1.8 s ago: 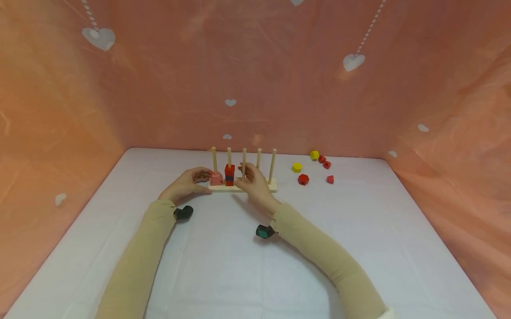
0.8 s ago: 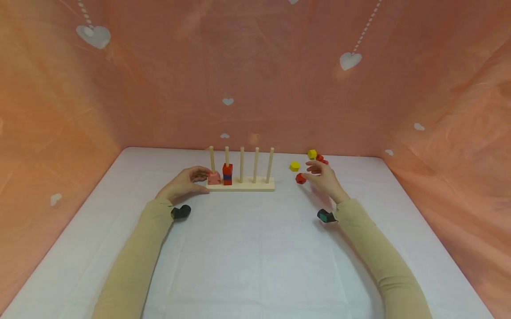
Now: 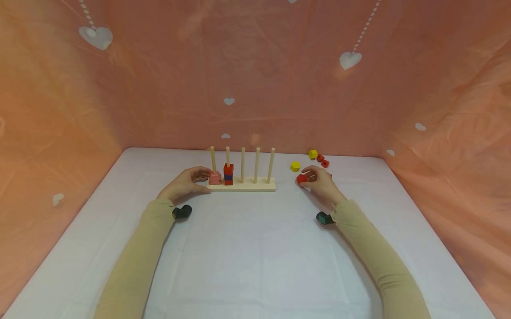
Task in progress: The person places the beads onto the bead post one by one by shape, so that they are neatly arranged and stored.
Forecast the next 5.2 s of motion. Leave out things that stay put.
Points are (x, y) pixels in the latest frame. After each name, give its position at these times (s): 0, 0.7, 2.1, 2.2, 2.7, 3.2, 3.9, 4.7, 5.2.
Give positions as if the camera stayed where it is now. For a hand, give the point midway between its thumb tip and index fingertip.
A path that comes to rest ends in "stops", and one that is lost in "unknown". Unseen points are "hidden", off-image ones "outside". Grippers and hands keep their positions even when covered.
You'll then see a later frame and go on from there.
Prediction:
red hexagonal bead: (302, 179) (296, 150) (241, 153) (241, 155) (241, 172) (241, 178) stops
right hand: (298, 178) (292, 150) (238, 152) (238, 154) (240, 170) (243, 177) (280, 175) (293, 165) (291, 166)

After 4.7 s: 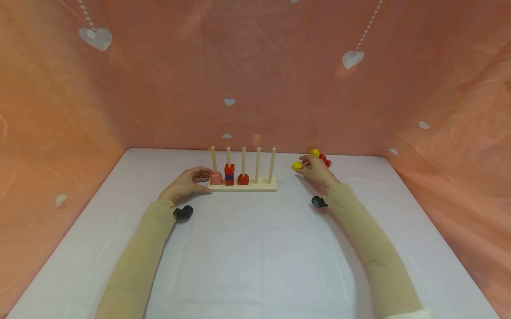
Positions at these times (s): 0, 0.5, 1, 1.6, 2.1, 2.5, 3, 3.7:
yellow hexagonal bead: (297, 166) (296, 166) (296, 170) (296, 152) (276, 132) (248, 141) (244, 147) (243, 172)
right hand: (295, 165) (293, 166) (293, 170) (291, 152) (272, 133) (244, 141) (239, 147) (242, 172)

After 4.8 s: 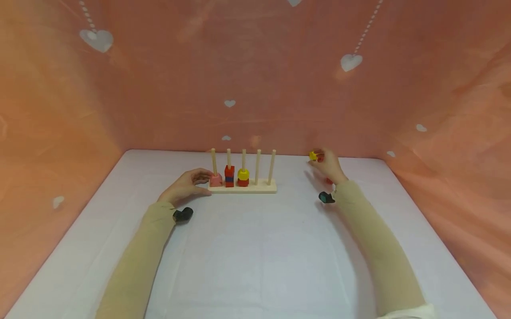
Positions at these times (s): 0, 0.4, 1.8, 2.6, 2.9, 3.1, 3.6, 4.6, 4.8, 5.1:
yellow hexagonal bead: (313, 156) (313, 156) (294, 135) (247, 144) (244, 150) (243, 156) (243, 167) stops
right hand: (307, 156) (308, 155) (292, 134) (245, 144) (241, 148) (241, 154) (245, 161) (316, 176) (325, 176) (326, 178)

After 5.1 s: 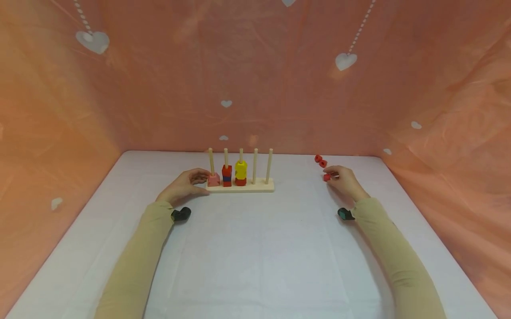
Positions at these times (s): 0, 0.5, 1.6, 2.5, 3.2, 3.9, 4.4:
red triangular bead: (327, 177) (317, 164) (256, 147) (254, 181) stops
right hand: (324, 177) (312, 165) (252, 149) (251, 182) (273, 170) (323, 154) (322, 159)

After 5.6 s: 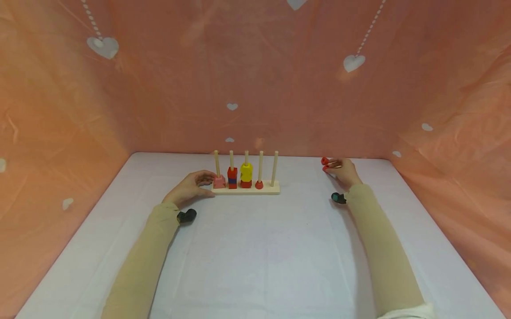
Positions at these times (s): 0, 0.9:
red triangular bead: (327, 168) (301, 140)
right hand: (323, 167) (297, 141)

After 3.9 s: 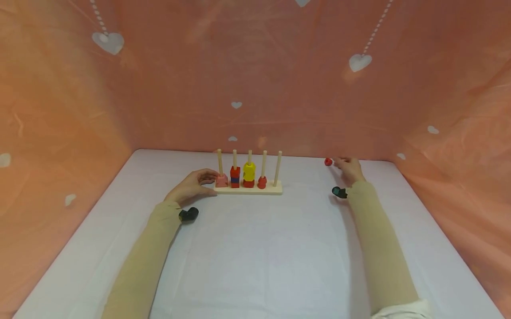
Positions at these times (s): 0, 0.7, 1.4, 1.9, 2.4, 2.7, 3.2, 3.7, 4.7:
red triangular bead: (328, 161) (326, 162) (323, 164) (321, 165) (319, 167) (318, 164) (311, 147) (283, 146) (264, 156)
right hand: (332, 158) (325, 160) (321, 162) (317, 166) (314, 167) (313, 165) (306, 148) (277, 148) (258, 157)

